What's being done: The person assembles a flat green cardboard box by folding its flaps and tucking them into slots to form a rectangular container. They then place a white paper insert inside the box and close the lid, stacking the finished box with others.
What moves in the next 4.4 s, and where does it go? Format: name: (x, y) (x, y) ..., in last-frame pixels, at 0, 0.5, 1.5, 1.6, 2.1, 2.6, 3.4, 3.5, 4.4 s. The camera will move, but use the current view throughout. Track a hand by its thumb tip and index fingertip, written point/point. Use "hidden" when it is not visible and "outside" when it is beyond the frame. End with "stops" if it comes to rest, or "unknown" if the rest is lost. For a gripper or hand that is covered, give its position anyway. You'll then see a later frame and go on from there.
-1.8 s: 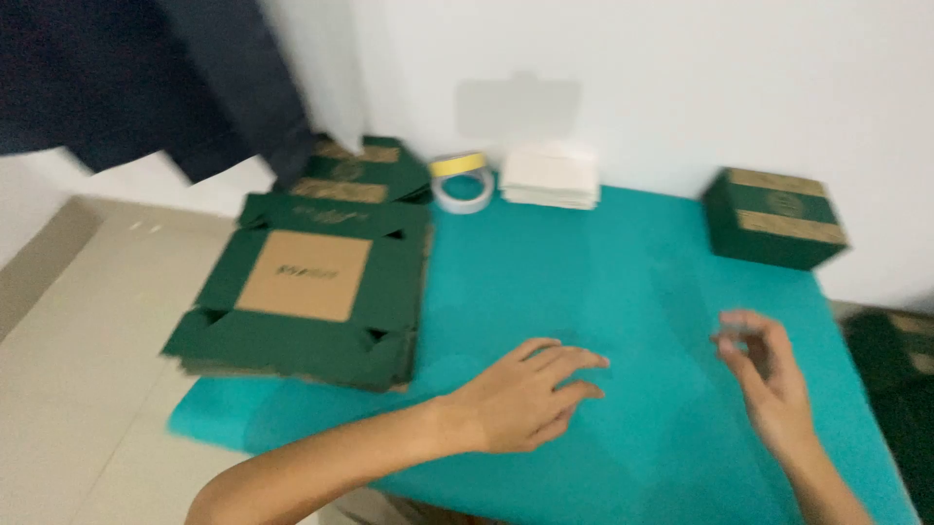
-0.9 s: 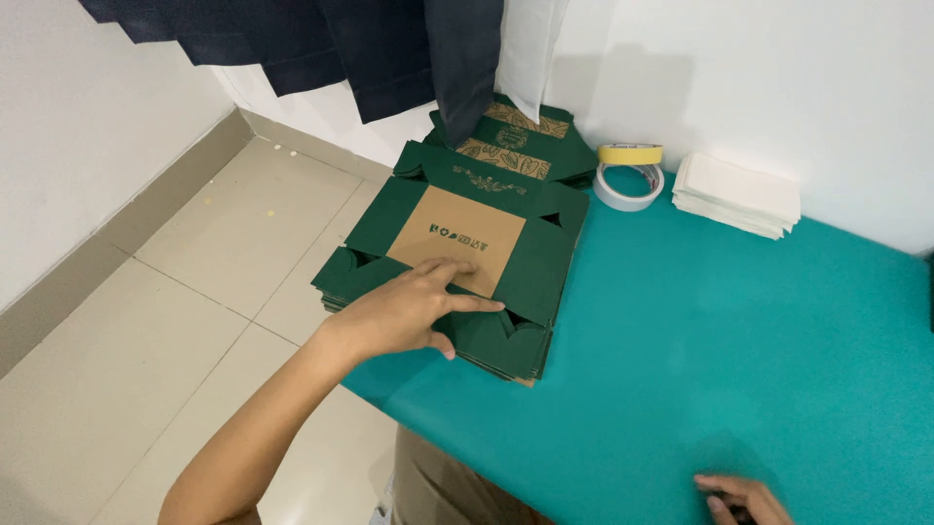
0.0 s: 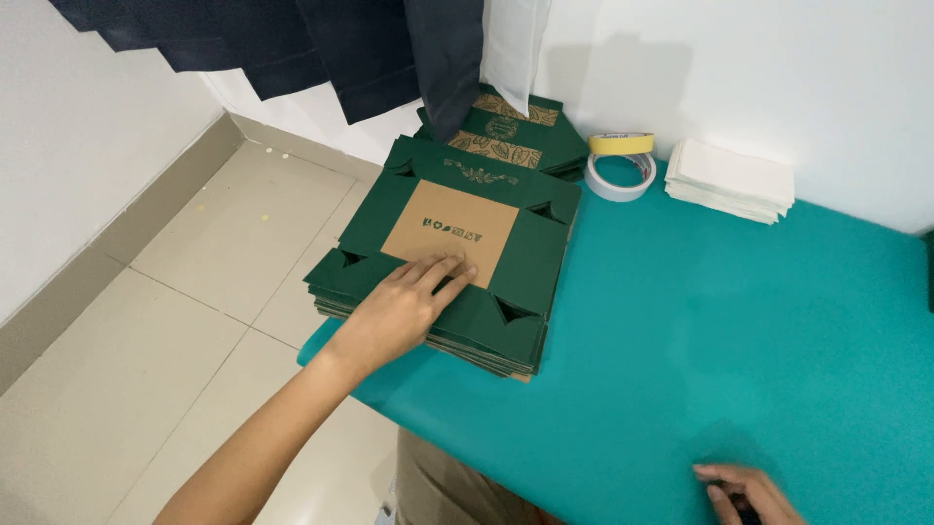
flat green and brown cardboard box blank: (452, 227) (468, 212) (660, 325) (692, 369) (691, 397) (717, 389) (716, 379) stops
left hand: (425, 296)/(470, 269) (407, 270)/(488, 270) (585, 443)/(561, 418) (617, 491)/(587, 464) outside/(611, 517) outside (638, 453)/(640, 432) (640, 440)/(643, 421) (635, 487)/(678, 451)
right hand: (709, 490)/(697, 465) (707, 488)/(690, 466) (809, 472)/(824, 424) (824, 485)/(837, 432) (809, 475)/(811, 423) (839, 505)/(845, 462) (769, 518)/(745, 501) (764, 504)/(759, 501) (736, 504)/(724, 463)

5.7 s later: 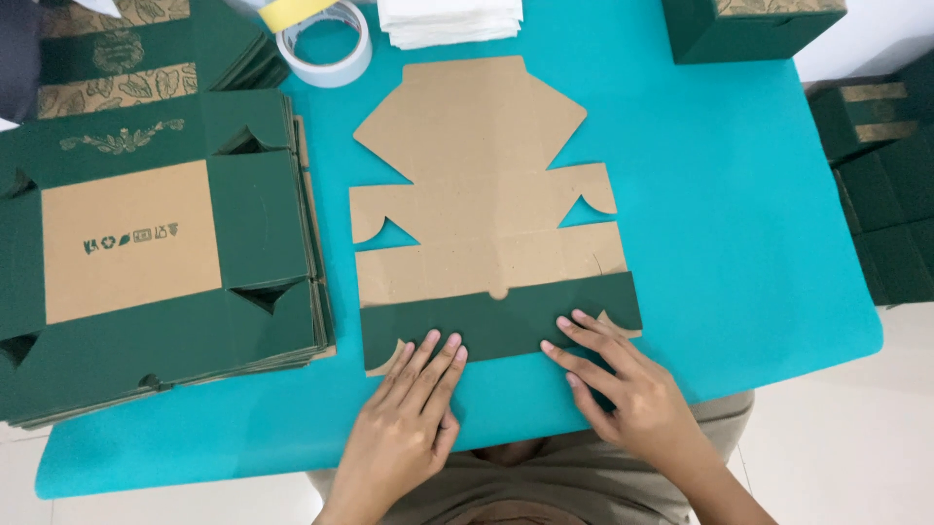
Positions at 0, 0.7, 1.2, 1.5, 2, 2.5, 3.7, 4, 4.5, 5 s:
flat green and brown cardboard box blank: (489, 251) (490, 247) (505, 294) (500, 244) (498, 212) (490, 212) (495, 214) (499, 215) (482, 242) (484, 245)
left hand: (452, 404)/(465, 351) (478, 370)/(470, 299) (437, 394)/(480, 354) (438, 262)/(445, 265) (442, 205)/(433, 192) (432, 206)/(430, 172) (495, 259)/(469, 188) (520, 284)/(476, 191) (498, 241)/(494, 187) (514, 257)/(497, 189)
right hand: (572, 376)/(548, 348) (541, 360)/(523, 312) (588, 391)/(548, 358) (590, 257)/(572, 251) (536, 196)/(528, 167) (541, 206)/(528, 171) (498, 246)/(506, 182) (548, 231)/(548, 186) (495, 328)/(531, 265) (511, 323)/(516, 267)

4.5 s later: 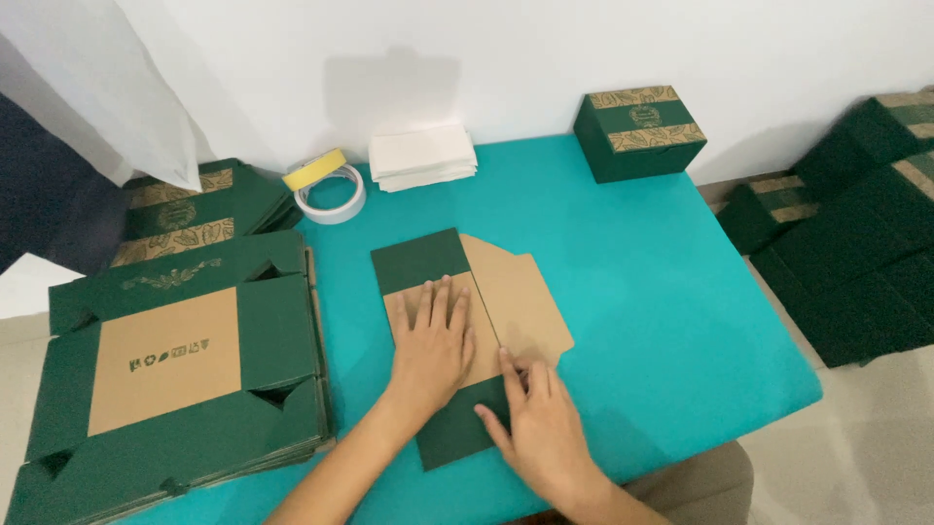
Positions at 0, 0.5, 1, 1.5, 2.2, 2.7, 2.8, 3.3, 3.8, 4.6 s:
left hand: (474, 331)/(466, 287) (487, 342)/(467, 288) stops
right hand: (478, 408)/(502, 348) (490, 401)/(489, 350) (546, 347)/(554, 300) (559, 319)/(542, 284) (537, 321)/(521, 293) (531, 325)/(517, 295) (532, 325)/(517, 293) (538, 333)/(528, 303) (542, 344)/(532, 302) (545, 370)/(530, 325)

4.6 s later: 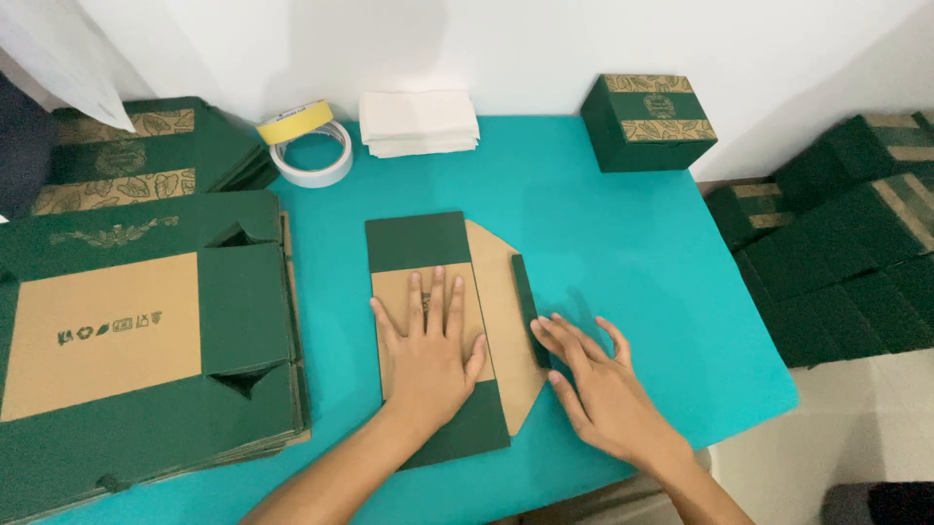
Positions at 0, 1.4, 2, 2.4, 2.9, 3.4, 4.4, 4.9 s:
left hand: (485, 334)/(460, 276) (459, 335)/(426, 260) (358, 350)/(340, 295) (469, 384)/(497, 347) (527, 401)/(540, 363) (531, 403)/(547, 362) (536, 410)/(545, 359) (535, 407)/(534, 360)
right hand: (547, 372)/(532, 322) (564, 350)/(555, 329) (606, 337)/(601, 307) (612, 348)/(596, 332) (609, 379)/(597, 340) (591, 340)/(591, 309) (580, 388)/(577, 348) (564, 397)/(553, 359)

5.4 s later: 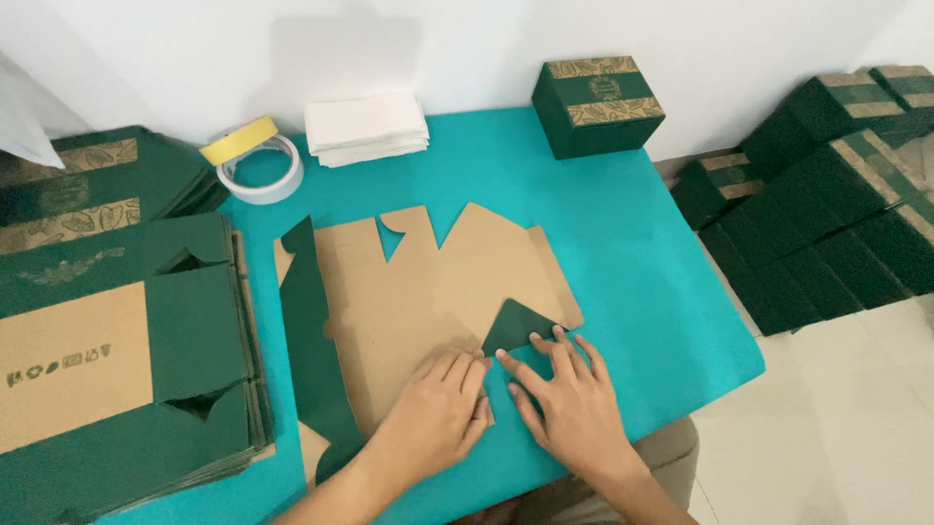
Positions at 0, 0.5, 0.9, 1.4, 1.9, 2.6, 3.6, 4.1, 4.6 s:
flat green and brown cardboard box blank: (401, 321) (405, 322) (417, 311) (416, 307) (417, 303) (418, 307) (429, 303) (425, 295) (425, 295)
left hand: (490, 412)/(489, 360) (461, 454)/(430, 366) (485, 378)/(456, 357) (458, 346)/(439, 308) (460, 399)/(463, 359) (473, 418)/(446, 361) (438, 434)/(393, 380) (407, 358)/(374, 328) (394, 370)/(387, 337)
right hand: (515, 385)/(500, 353) (535, 371)/(514, 333) (542, 369)/(528, 331) (496, 392)/(480, 355) (496, 389)/(479, 354) (486, 391)/(470, 352) (509, 402)/(498, 379) (485, 390)/(470, 351) (480, 382)/(469, 352)

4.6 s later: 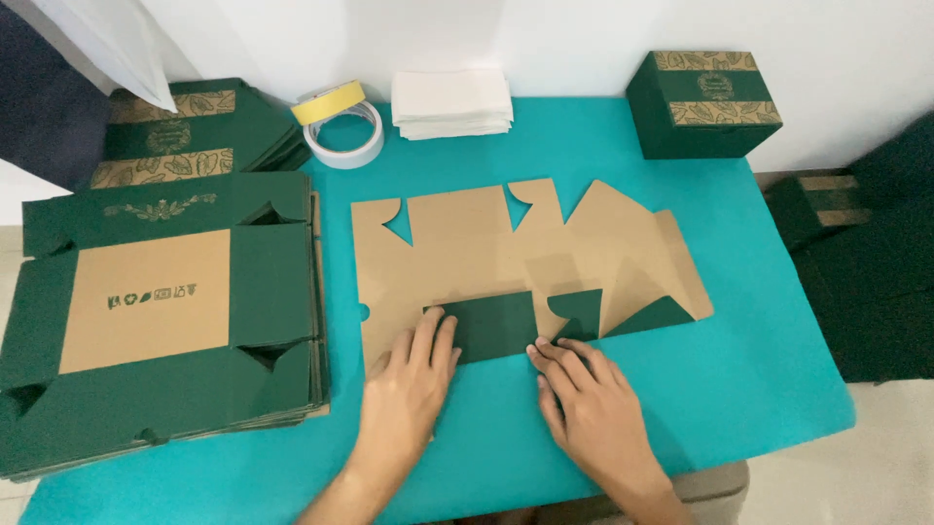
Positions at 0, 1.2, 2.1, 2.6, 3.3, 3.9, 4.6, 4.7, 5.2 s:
flat green and brown cardboard box blank: (493, 284) (492, 284) (488, 284) (485, 281) (490, 281) (490, 281) (495, 277) (497, 275) (528, 280)
left hand: (452, 355)/(450, 320) (478, 398)/(465, 359) (443, 449)/(403, 380) (386, 380)/(375, 343) (389, 371)/(376, 328) (404, 414)/(395, 362) (463, 423)/(437, 365) (475, 422)/(450, 358) (455, 344)/(436, 293)
right hand: (538, 383)/(530, 349) (511, 391)/(494, 354) (470, 407)/(439, 373) (466, 403)/(443, 363) (468, 397)/(423, 365) (465, 404)/(425, 367) (676, 335)/(684, 298) (668, 340)/(670, 308) (616, 423)/(632, 433)

